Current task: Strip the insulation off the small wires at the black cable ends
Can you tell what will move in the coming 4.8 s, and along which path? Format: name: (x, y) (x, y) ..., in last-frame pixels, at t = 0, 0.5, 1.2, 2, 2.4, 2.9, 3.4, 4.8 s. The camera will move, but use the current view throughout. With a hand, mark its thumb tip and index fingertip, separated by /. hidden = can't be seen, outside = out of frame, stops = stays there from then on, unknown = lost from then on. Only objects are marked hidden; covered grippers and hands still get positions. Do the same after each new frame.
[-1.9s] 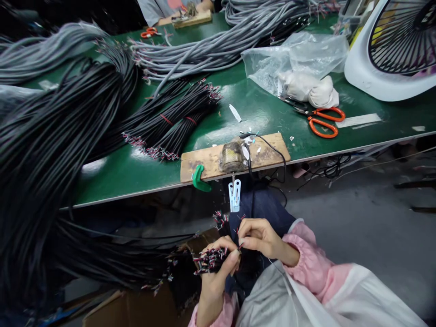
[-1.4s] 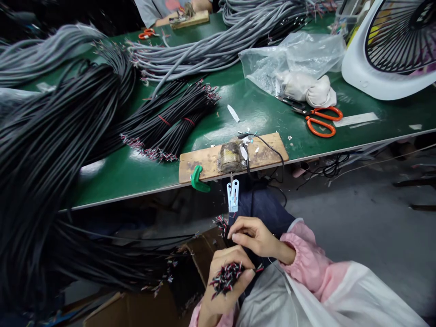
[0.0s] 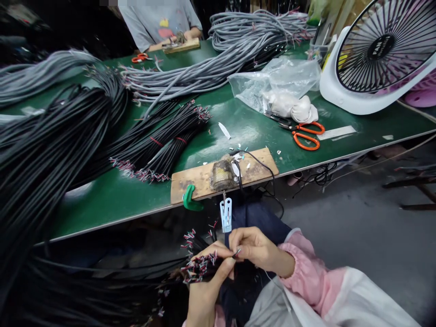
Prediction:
bundle of black cables: (200, 268) (185, 266) (191, 255) (207, 275) (203, 294) (197, 295) (210, 286) (208, 282)
left hand: (233, 252)/(232, 265) (225, 242)/(222, 253) (227, 235)/(224, 247) (234, 257)/(234, 267) (231, 264)/(232, 273) (225, 265)/(227, 275) (235, 264)/(236, 276) (232, 262)/(232, 272)
right hand: (234, 252)/(236, 255) (227, 201)/(213, 222) (229, 201)/(223, 220) (229, 249)/(234, 255) (232, 257)/(234, 261) (228, 263)/(233, 270) (232, 256)/(240, 261) (231, 255)/(233, 260)

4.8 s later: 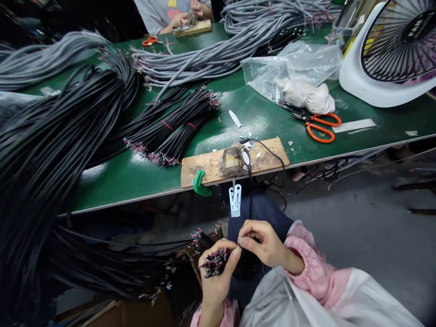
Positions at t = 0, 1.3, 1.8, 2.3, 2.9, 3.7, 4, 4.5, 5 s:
left hand: (238, 246)/(237, 256) (239, 245)/(239, 257) (237, 242)/(237, 251) (240, 238)/(238, 249) (239, 239)/(237, 251) (241, 238)/(238, 251) (241, 238)/(240, 248) (241, 240)/(239, 251) (237, 237)/(237, 247)
right hand: (238, 240)/(239, 245) (239, 242)/(239, 246) (243, 240)/(239, 244) (241, 238)/(241, 242) (241, 234)/(244, 243) (247, 228)/(244, 228) (243, 236)/(244, 239) (250, 222)/(250, 231) (246, 239)/(241, 244)

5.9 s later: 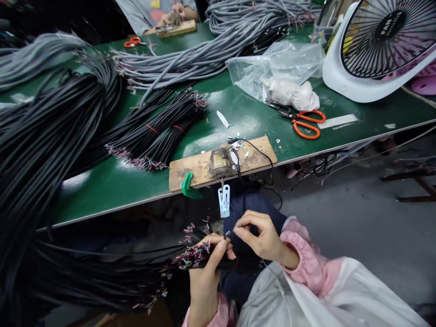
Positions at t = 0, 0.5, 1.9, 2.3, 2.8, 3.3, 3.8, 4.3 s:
bundle of black cables: (194, 256) (196, 254) (211, 255) (211, 255) (208, 256) (204, 255) (200, 255) (201, 257)
left hand: (225, 239)/(226, 250) (228, 237)/(228, 250) (237, 239)/(236, 248) (236, 237)/(236, 248) (233, 239)/(233, 253) (231, 236)/(231, 246) (229, 238)/(228, 249) (229, 238)/(230, 252)

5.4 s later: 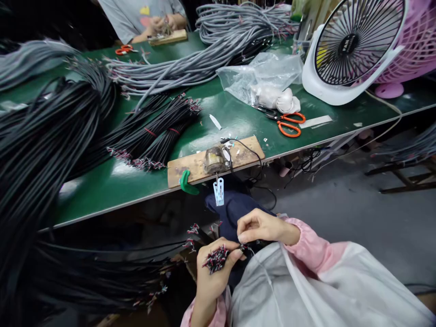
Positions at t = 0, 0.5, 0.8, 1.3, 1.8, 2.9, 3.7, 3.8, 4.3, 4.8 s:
bundle of black cables: (217, 259) (204, 243) (209, 239) (206, 236) (205, 234) (195, 232) (197, 232) (193, 233) (204, 230) (194, 237)
left hand: (240, 246)/(241, 255) (228, 228)/(229, 239) (232, 226)/(230, 236) (229, 222)/(228, 228) (230, 221)/(231, 230) (219, 219)/(219, 230) (223, 221)/(224, 226) (221, 219)/(221, 225) (224, 217)/(224, 220) (220, 219)/(220, 225)
right hand: (236, 243)/(241, 242) (232, 222)/(228, 222) (230, 218)/(232, 223) (229, 223)/(230, 222) (226, 215)/(228, 221) (225, 209)/(229, 216) (221, 212)/(223, 217) (223, 200)/(224, 207) (223, 213)/(220, 213) (224, 205)/(224, 215)

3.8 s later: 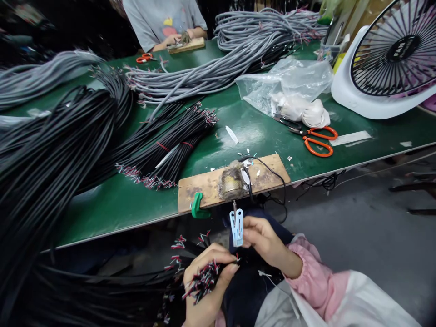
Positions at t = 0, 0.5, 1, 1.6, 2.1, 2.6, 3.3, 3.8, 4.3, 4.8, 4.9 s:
bundle of black cables: (204, 280) (217, 277) (205, 288) (209, 272) (208, 273) (230, 274) (221, 284) (221, 290) (219, 291) (229, 296) (227, 298)
left hand: (237, 259)/(237, 268) (239, 255)/(241, 261) (236, 259)/(236, 268) (237, 249)/(237, 259) (237, 249)/(238, 260) (250, 262)/(250, 273) (242, 271)/(239, 278) (245, 274)/(239, 285) (244, 275)/(237, 284) (252, 278)/(248, 288) (251, 279)/(248, 286)
right hand: (240, 234)/(239, 239) (241, 254)/(236, 254) (242, 245)/(240, 253) (237, 218)/(229, 234) (248, 211)/(234, 236) (241, 253)/(240, 254) (247, 282)/(248, 284) (245, 296)/(247, 295) (245, 280)/(245, 277) (244, 276)/(248, 279) (244, 276)/(248, 279)

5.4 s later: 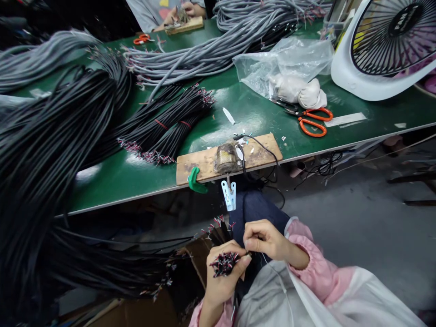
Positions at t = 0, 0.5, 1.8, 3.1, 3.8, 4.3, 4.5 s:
bundle of black cables: (224, 263) (221, 257) (218, 254) (214, 254) (212, 256) (217, 253) (216, 253)
left hand: (249, 254)/(249, 264) (244, 245)/(241, 256) (240, 241)/(239, 250) (238, 240)/(237, 247) (235, 242)/(235, 250) (239, 242)/(234, 249) (238, 241)/(232, 251)
right hand: (243, 241)/(249, 249) (240, 235)/(237, 237) (238, 236)/(237, 241) (237, 237)/(235, 239) (236, 241)/(234, 243) stops

